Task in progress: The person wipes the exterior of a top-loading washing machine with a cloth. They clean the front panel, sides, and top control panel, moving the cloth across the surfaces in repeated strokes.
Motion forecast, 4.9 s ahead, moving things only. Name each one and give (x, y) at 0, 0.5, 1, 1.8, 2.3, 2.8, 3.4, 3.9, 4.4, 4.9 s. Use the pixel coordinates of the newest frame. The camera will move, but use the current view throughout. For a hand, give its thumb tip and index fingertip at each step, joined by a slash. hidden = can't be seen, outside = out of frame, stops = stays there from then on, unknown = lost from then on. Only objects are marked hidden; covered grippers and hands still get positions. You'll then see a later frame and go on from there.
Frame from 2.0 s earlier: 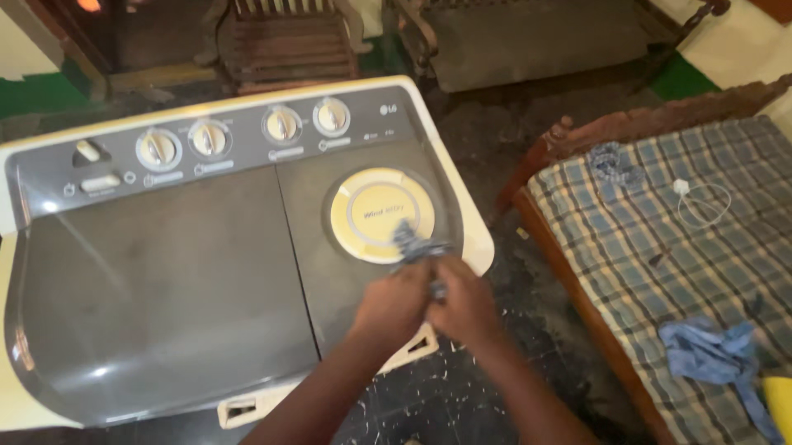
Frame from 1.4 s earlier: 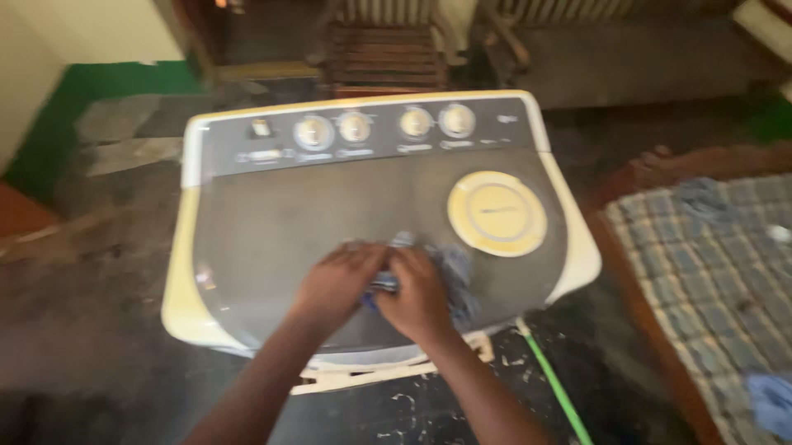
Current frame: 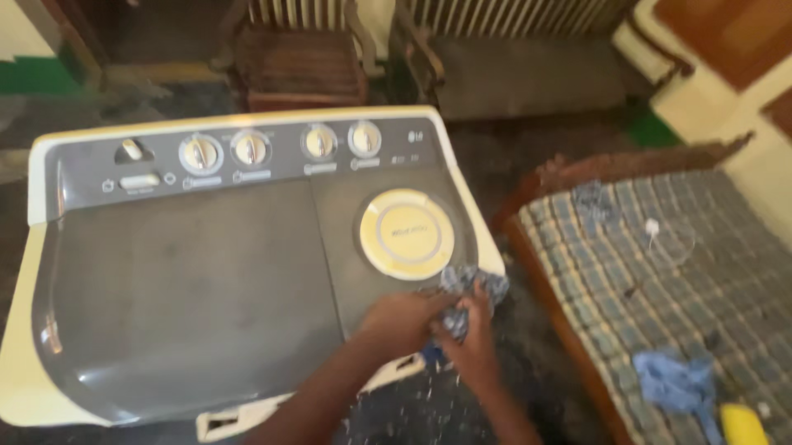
blue and white checked cloth: (463, 303) (478, 257) (449, 196) (453, 225) (435, 177) (455, 267) (438, 167) (463, 264) (463, 249) (456, 180)
left hand: (436, 336)/(453, 296) (374, 276)/(355, 234) (377, 278)/(356, 234) (376, 275)/(354, 232) (381, 279)/(359, 237) (378, 277)/(355, 235) (380, 278)/(357, 237) (384, 275)/(361, 234) (384, 272)/(363, 231) (389, 271)/(368, 227)
right hand: (439, 324)/(459, 298) (449, 244)/(471, 214) (449, 185)/(460, 174) (442, 213)/(455, 197) (438, 158)/(451, 153) (465, 262)/(473, 250) (450, 147)/(450, 154) (479, 257)/(480, 256) (479, 228)/(482, 226) (474, 162)/(477, 171)

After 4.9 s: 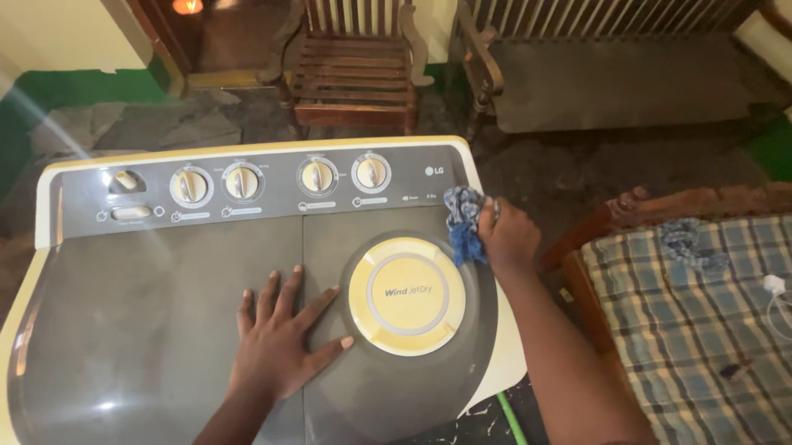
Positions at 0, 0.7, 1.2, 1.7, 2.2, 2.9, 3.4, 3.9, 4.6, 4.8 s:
blue and white checked cloth: (468, 221) (451, 390) (465, 234) (461, 262) (297, 394) (248, 256) (348, 253) (263, 340) (324, 302) (383, 258)
left hand: (352, 343)/(337, 284) (337, 350)/(322, 292) (344, 347)/(329, 287) (344, 351)/(329, 288) (275, 369)/(279, 322) (133, 318)/(121, 280) (137, 322)/(124, 286) (130, 313)/(120, 279) (118, 319)/(127, 287) (121, 323)/(129, 291)
right hand: (490, 202)/(496, 212) (471, 378)/(477, 380) (486, 211)/(494, 216) (468, 253)/(484, 256) (289, 370)/(321, 352) (241, 247)/(247, 219) (333, 257)/(349, 236) (248, 352)/(268, 321) (317, 304)/(335, 281) (362, 241)/(381, 220)

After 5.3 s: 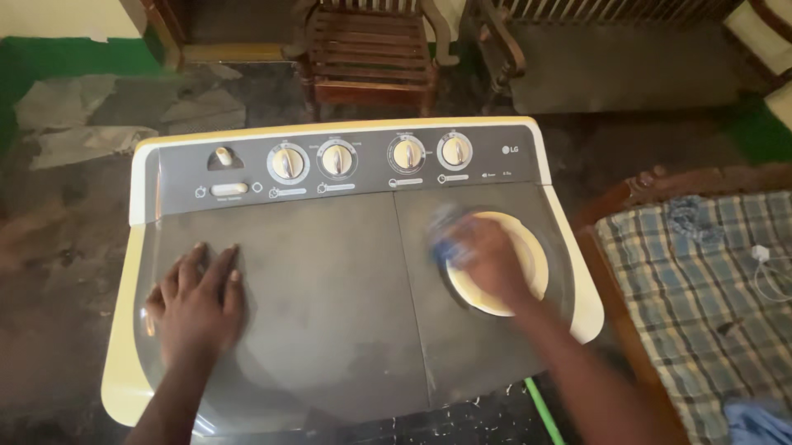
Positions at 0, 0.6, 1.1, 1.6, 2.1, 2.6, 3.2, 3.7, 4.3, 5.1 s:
blue and white checked cloth: (453, 237) (328, 340) (353, 243) (447, 197) (427, 329) (324, 252) (486, 213) (523, 152) (363, 141) (379, 125)
left hand: (235, 279)/(231, 249) (232, 279)/(229, 248) (229, 281)/(227, 250) (233, 277)/(229, 244) (235, 282)/(234, 250) (237, 281)/(236, 249) (239, 274)/(238, 247) (336, 158)/(323, 126) (337, 169)/(306, 146) (335, 166)/(309, 134)
right hand: (456, 262)/(450, 234) (341, 351)/(333, 323) (349, 248)/(364, 228) (442, 185)/(460, 174) (423, 327)/(436, 301) (314, 260)/(327, 242) (484, 200)/(507, 198) (531, 138)/(548, 132) (332, 133)/(339, 125) (369, 120)/(375, 105)

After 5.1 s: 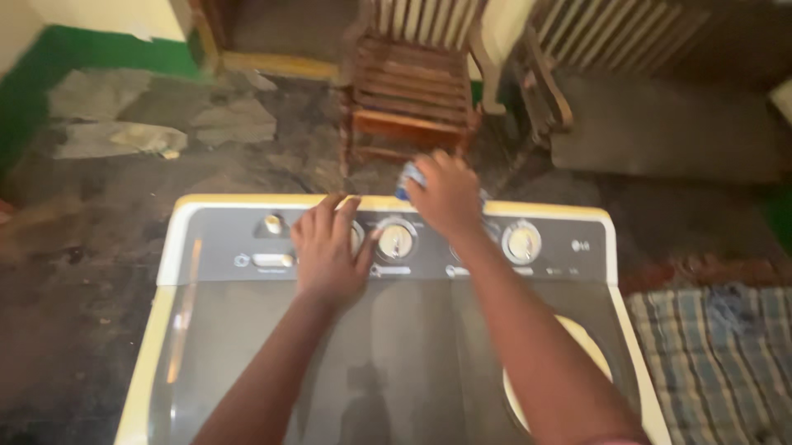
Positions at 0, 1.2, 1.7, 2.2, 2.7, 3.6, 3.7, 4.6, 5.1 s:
blue and white checked cloth: (421, 185) (442, 195) (483, 203) (584, 214) (362, 191) (141, 309) (144, 327) (553, 305) (400, 334)
left hand: (373, 234)/(348, 197) (243, 241)/(159, 209) (478, 226)/(485, 163) (561, 213)/(566, 194) (346, 180)/(348, 176) (107, 376)/(108, 348) (129, 382)/(119, 330) (541, 361)/(541, 311) (373, 388)/(362, 316)
right hand: (411, 181)/(418, 164) (433, 176)/(450, 162) (486, 222)/(484, 189) (589, 217)/(590, 188) (372, 182)/(372, 158) (116, 367)/(103, 358) (135, 389)/(108, 367) (570, 359)/(574, 332) (386, 389)/(388, 320)

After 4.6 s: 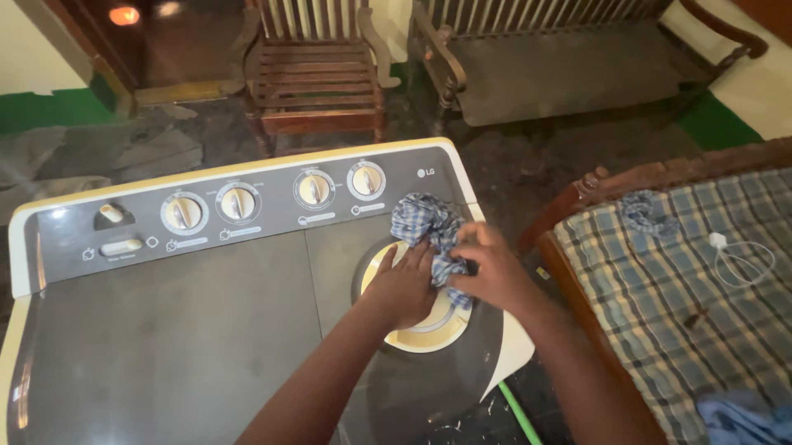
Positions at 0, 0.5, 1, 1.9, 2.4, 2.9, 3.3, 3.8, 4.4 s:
blue and white checked cloth: (433, 237) (282, 286) (68, 344) (407, 286) (362, 271) (175, 425) (444, 208) (200, 280) (464, 209)
left hand: (433, 291)/(428, 247) (266, 340)/(241, 276) (72, 426)/(38, 332) (404, 337)/(401, 273) (146, 368)/(110, 325) (126, 372)/(120, 333) (128, 372)/(115, 335) (130, 380)/(109, 342) (129, 379)/(108, 343)
right hand: (453, 281)/(453, 256) (281, 340)/(268, 275) (54, 421)/(56, 348) (409, 347)/(409, 281) (344, 292)/(364, 239) outside/(199, 407) (436, 223)/(458, 210) (201, 305)/(200, 270) (476, 240)/(486, 215)

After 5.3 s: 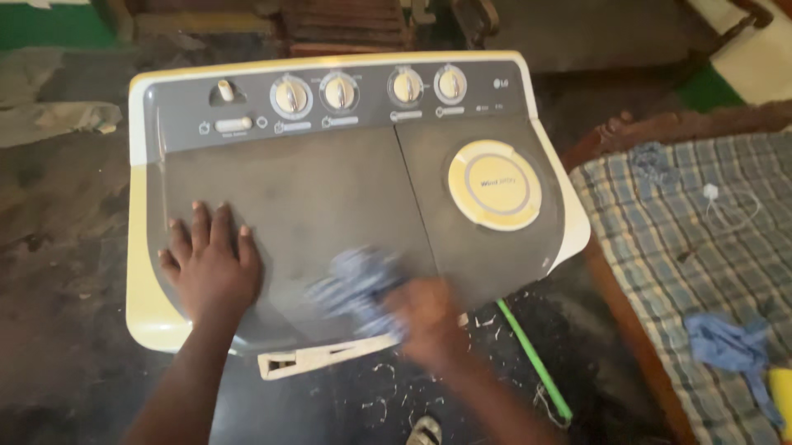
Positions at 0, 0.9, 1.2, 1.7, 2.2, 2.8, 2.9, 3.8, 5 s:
blue and white checked cloth: (359, 292) (496, 274) (455, 266) (441, 233) (427, 155) (304, 276) (274, 275) (214, 230) (450, 185)
left hand: (248, 234)/(225, 206) (248, 239)/(225, 211) (245, 237)/(222, 208) (249, 238)/(226, 210) (255, 235)/(232, 207) (203, 239)/(196, 221) (157, 240)/(136, 219) (156, 243)/(153, 228) (158, 249)/(149, 256)
right hand: (400, 317)/(393, 298) (499, 284)/(518, 260) (442, 304)/(460, 279) (468, 245)/(468, 219) (431, 160)/(440, 140) (301, 311)/(314, 269) (270, 319)/(276, 273) (206, 253)/(203, 218) (444, 182)/(461, 155)

